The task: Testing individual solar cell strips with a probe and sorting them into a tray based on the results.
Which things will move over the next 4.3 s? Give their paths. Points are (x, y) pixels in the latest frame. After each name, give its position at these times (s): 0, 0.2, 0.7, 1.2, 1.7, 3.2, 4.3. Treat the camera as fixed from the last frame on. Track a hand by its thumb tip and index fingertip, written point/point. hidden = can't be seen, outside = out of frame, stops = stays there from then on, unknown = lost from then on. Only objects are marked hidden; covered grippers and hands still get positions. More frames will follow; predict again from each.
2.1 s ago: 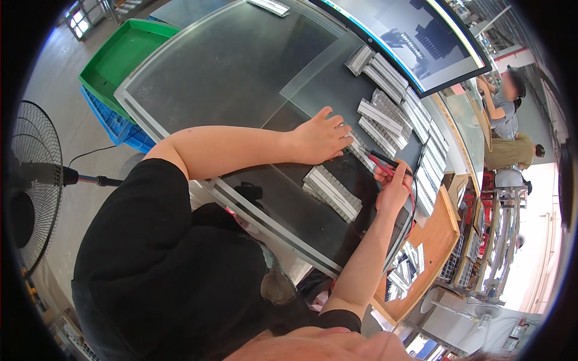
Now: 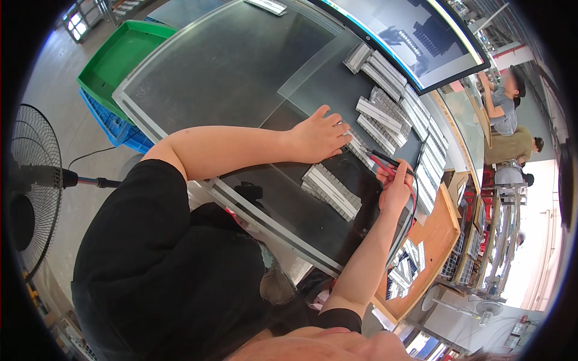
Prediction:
red and black test probes: hidden (386, 161) (387, 162) (401, 167) (384, 172) (381, 177) (377, 186)
blue and silver solar cell strip: (356, 148) (356, 148) (357, 149) (369, 141) (381, 147) (381, 158) (361, 173)
left hand: (337, 152)/(349, 138) (339, 149)/(351, 134) (342, 145)/(356, 133) (350, 133)/(360, 128) (366, 137)/(376, 130) (365, 147)/(370, 143) (368, 159)/(375, 145)

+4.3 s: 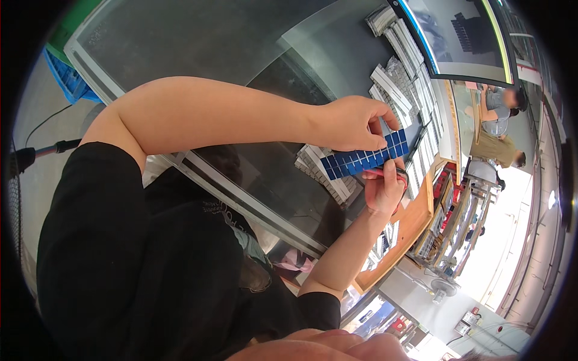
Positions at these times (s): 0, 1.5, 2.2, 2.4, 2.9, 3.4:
red and black test probes: (377, 171) (382, 172) (392, 145) (390, 146) (397, 149) (393, 150)
blue and silver solar cell strip: (365, 155) (373, 156) (407, 272) hidden hidden hidden
left hand: (383, 147)/(390, 131) (374, 151)/(387, 125) (404, 263)/(410, 269) (378, 260)/(380, 263) (407, 123)/(425, 115) (369, 107)/(385, 103)
right hand: (391, 161)/(386, 152) (397, 161)/(391, 153) (415, 156)/(401, 153) (412, 153)/(403, 146) (411, 156)/(415, 147) (414, 159)/(407, 150)

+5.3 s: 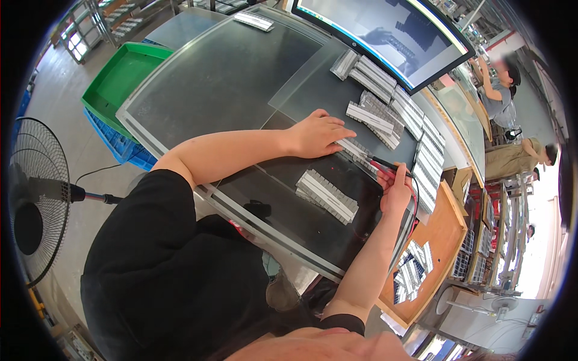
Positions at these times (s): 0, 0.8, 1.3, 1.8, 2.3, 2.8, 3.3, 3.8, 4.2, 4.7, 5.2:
red and black test probes: (387, 167) (383, 167) (383, 167) (386, 168) (408, 168) (412, 164) (408, 167) (403, 170) stops
blue and silver solar cell strip: hidden (361, 160) (360, 162) (365, 162) (405, 142) (433, 275) (412, 272) stops
blue and silver solar cell strip: (370, 118) (370, 118) (370, 118) (370, 118) (370, 118) (370, 118) (370, 118) (375, 120) (378, 121) (380, 123) (390, 123)
right hand: (403, 165)/(395, 165) (403, 165)/(393, 164) (402, 165)/(393, 165) (405, 166)/(395, 165) (424, 175)/(414, 169) (424, 176)/(415, 169) (423, 179)/(414, 170) (417, 171)/(409, 164) (422, 177)/(413, 170) stops

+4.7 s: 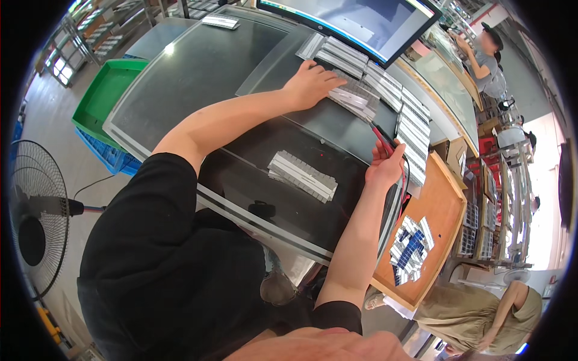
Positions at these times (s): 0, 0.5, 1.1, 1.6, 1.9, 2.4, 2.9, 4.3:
blue and silver solar cell strip: (350, 97) (356, 93) (398, 208) (408, 266) (408, 266) (408, 266) (408, 266) hidden
left hand: (327, 94)/(343, 81) (346, 90)/(357, 75) (434, 232)/(443, 214) (385, 117)/(395, 109) (320, 95)/(328, 82) (303, 146)/(314, 136) (223, 187)/(233, 163) (364, 109)/(369, 80)

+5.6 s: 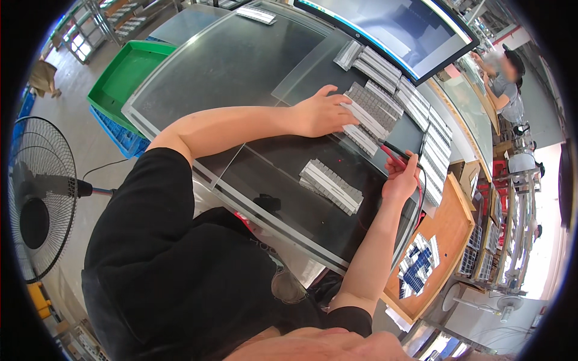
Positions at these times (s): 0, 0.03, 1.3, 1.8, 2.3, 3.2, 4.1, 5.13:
red and black test probes: (396, 156) (395, 155) (382, 152) (382, 152) (385, 152) (385, 153) hidden hidden
blue and silver solar cell strip: (360, 138) (358, 137) hidden hidden (355, 142) (356, 143) (348, 138) (348, 138)
right hand: (417, 157)/(406, 153) (416, 156)/(406, 153) (402, 151)/(395, 148) stops

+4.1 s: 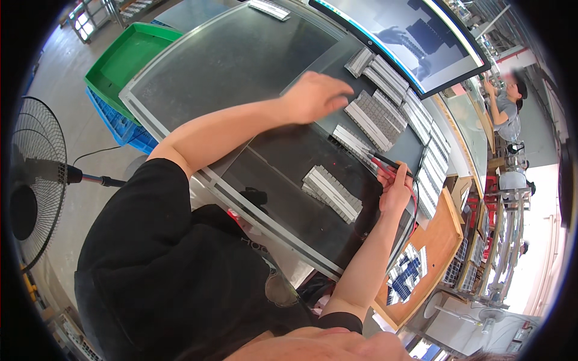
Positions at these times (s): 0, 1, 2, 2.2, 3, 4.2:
left hand: (343, 102)/(347, 92) (328, 72)/(324, 54) (332, 138)/(355, 115) (332, 138)/(355, 116) (337, 136)/(356, 108) (337, 147)/(361, 126)

